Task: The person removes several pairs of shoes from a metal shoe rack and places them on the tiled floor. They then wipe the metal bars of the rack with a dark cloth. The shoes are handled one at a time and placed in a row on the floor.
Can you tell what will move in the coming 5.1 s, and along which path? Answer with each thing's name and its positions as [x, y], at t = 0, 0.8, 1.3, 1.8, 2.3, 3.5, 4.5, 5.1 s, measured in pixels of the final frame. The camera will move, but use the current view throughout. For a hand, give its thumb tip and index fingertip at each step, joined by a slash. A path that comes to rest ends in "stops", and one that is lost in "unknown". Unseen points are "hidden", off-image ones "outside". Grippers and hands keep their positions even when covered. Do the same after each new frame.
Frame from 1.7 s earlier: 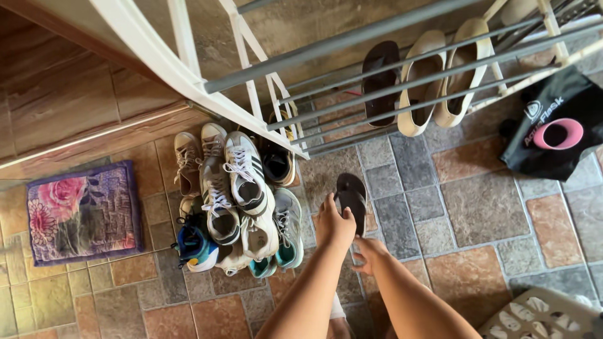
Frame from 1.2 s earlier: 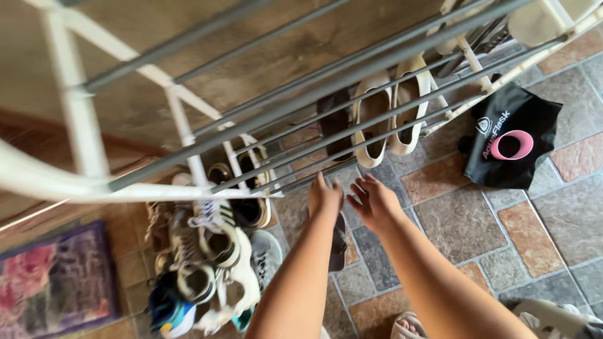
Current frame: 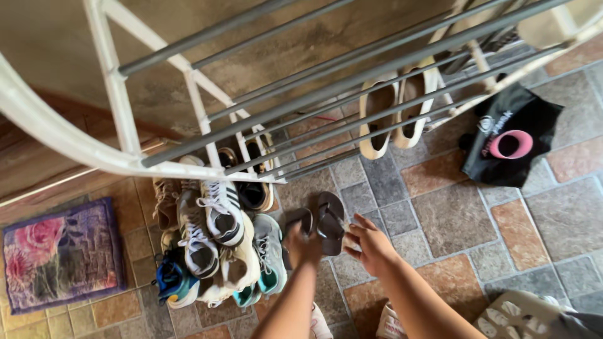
white flat shoe: [377, 113] [352, 165] [289, 220] [295, 233] stops
white flat shoe: [415, 104] [415, 104] [415, 104] [400, 86] [329, 205] hidden hidden outside
left hand: [313, 233]/[301, 223] [345, 225]/[345, 220] [312, 241]/[301, 230] [376, 140]/[363, 127] [319, 238]/[305, 226] outside unknown
right hand: [353, 226]/[355, 214] [373, 205]/[378, 186] [351, 217]/[356, 197] [386, 137]/[395, 120] [342, 264]/[337, 253] outside unknown

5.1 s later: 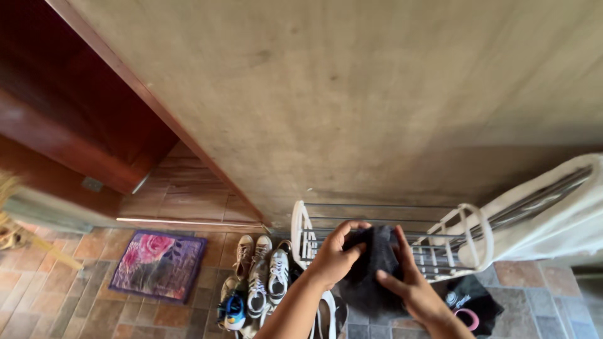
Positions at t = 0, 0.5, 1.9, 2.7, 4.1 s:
dark cloth: [374, 268] [297, 266] [331, 258] [349, 238] [360, 238]
left hand: [367, 245]/[371, 227] [290, 235]/[300, 230] [306, 239]/[315, 226] [279, 223]/[279, 201] [372, 224]/[367, 208]
right hand: [379, 273]/[395, 232] [326, 271]/[323, 261] [382, 266]/[381, 267] [424, 249]/[426, 207] [362, 254]/[376, 215]

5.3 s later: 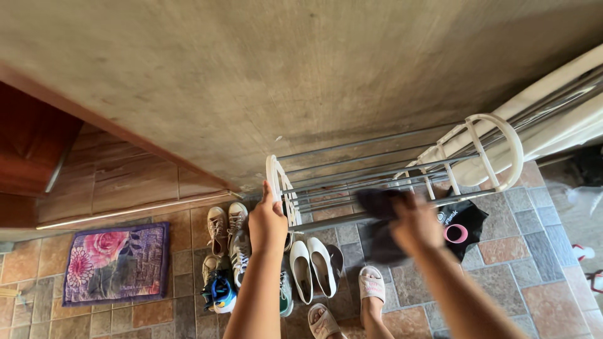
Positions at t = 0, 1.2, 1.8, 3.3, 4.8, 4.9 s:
dark cloth: [384, 224] [419, 202] [402, 175] [392, 204] [498, 177] [497, 178]
left hand: [276, 204]/[265, 183] [279, 205]/[267, 183] [276, 204]/[267, 179] [284, 208]/[275, 183] [427, 201]/[435, 163] [429, 200]/[436, 162]
right hand: [396, 220]/[393, 200] [417, 163]/[421, 147] [398, 155]/[401, 140] [358, 196]/[361, 185] [490, 135]/[499, 128] [489, 130]/[497, 125]

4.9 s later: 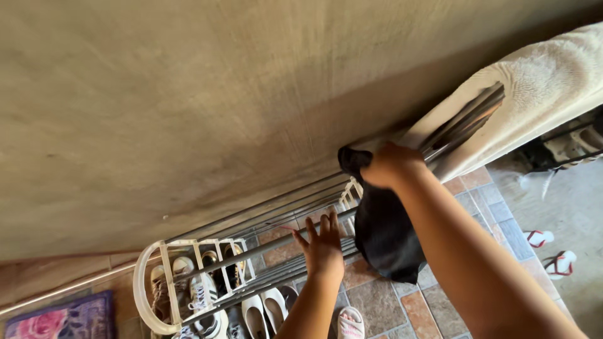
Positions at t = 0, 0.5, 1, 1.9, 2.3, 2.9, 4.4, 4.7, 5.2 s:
dark cloth: [384, 224] [388, 231] [355, 242] [203, 284] outside [304, 239] [380, 254] [236, 324] [277, 296]
left hand: [328, 253]/[330, 208] [322, 251]/[329, 208] [257, 251]/[229, 234] [132, 273]/[134, 256] [136, 264]/[130, 250] [138, 271]/[131, 253] [135, 270]/[130, 252] [133, 266]/[130, 249] [139, 263]/[138, 248]
right hand: [365, 173]/[379, 161] [397, 244]/[400, 207] [367, 214]/[377, 179] [201, 269]/[191, 243] [166, 304]/[171, 291] [313, 189]/[315, 173] [379, 240]/[383, 213] [239, 299]/[248, 280] [285, 283]/[288, 255]

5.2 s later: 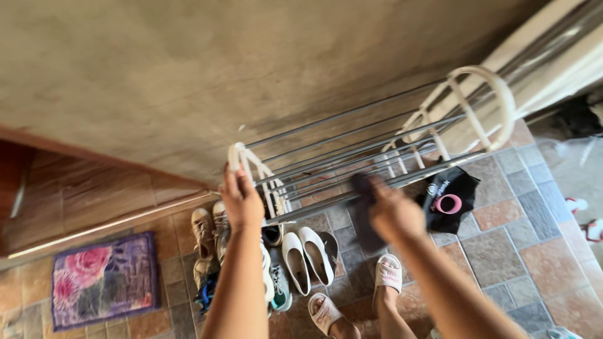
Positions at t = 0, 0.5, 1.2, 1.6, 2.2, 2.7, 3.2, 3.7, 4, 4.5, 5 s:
dark cloth: [366, 215] [442, 193] [455, 135] [457, 145] [452, 197] [420, 187] [292, 232] [406, 200] [386, 205] [317, 209] [385, 206]
left hand: [242, 171]/[238, 159] [424, 202]/[404, 174] [462, 115]/[439, 106] [461, 132]/[453, 125] [441, 175]/[428, 175] [244, 237]/[239, 224] [261, 218]/[252, 204] [259, 221]/[247, 207] [257, 218]/[248, 206] [260, 207]/[258, 199] [257, 213]/[254, 202]
right hand: [376, 201]/[375, 178] [451, 188]/[458, 168] [496, 150]/[498, 136] [491, 146]/[493, 131] [454, 196]/[461, 162] [403, 194]/[400, 169] [296, 228]/[288, 205] [411, 187]/[412, 170] [405, 192]/[416, 178] [317, 212]/[315, 194] [379, 199]/[379, 177]

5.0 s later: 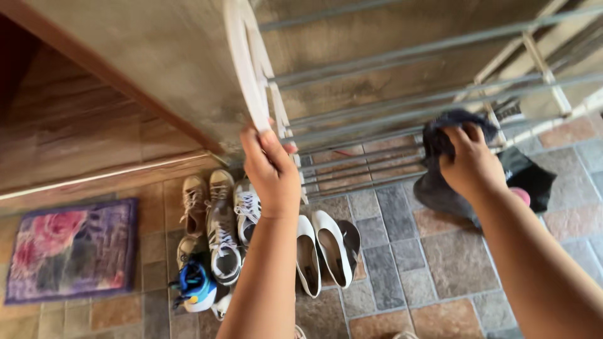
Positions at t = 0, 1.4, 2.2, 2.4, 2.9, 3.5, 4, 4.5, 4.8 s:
dark cloth: [448, 165] [374, 157] [450, 102] [414, 100] [359, 148] [431, 145] [357, 179] [453, 146] [310, 191]
left hand: [267, 129]/[265, 116] [276, 111]/[273, 92] [266, 112]/[269, 93] [264, 114]/[265, 94] [265, 110]/[264, 91] [272, 107]/[270, 86] [270, 106]/[269, 86] [273, 107]/[272, 87] [269, 108]/[266, 87]
right hand: [440, 154]/[442, 124] [349, 102]/[348, 87] [455, 36]/[467, 12] [383, 69]/[380, 52] [364, 108]/[355, 90] [433, 137]/[435, 125] [386, 163]/[382, 130] [464, 137]/[473, 116] [324, 180]/[316, 155]

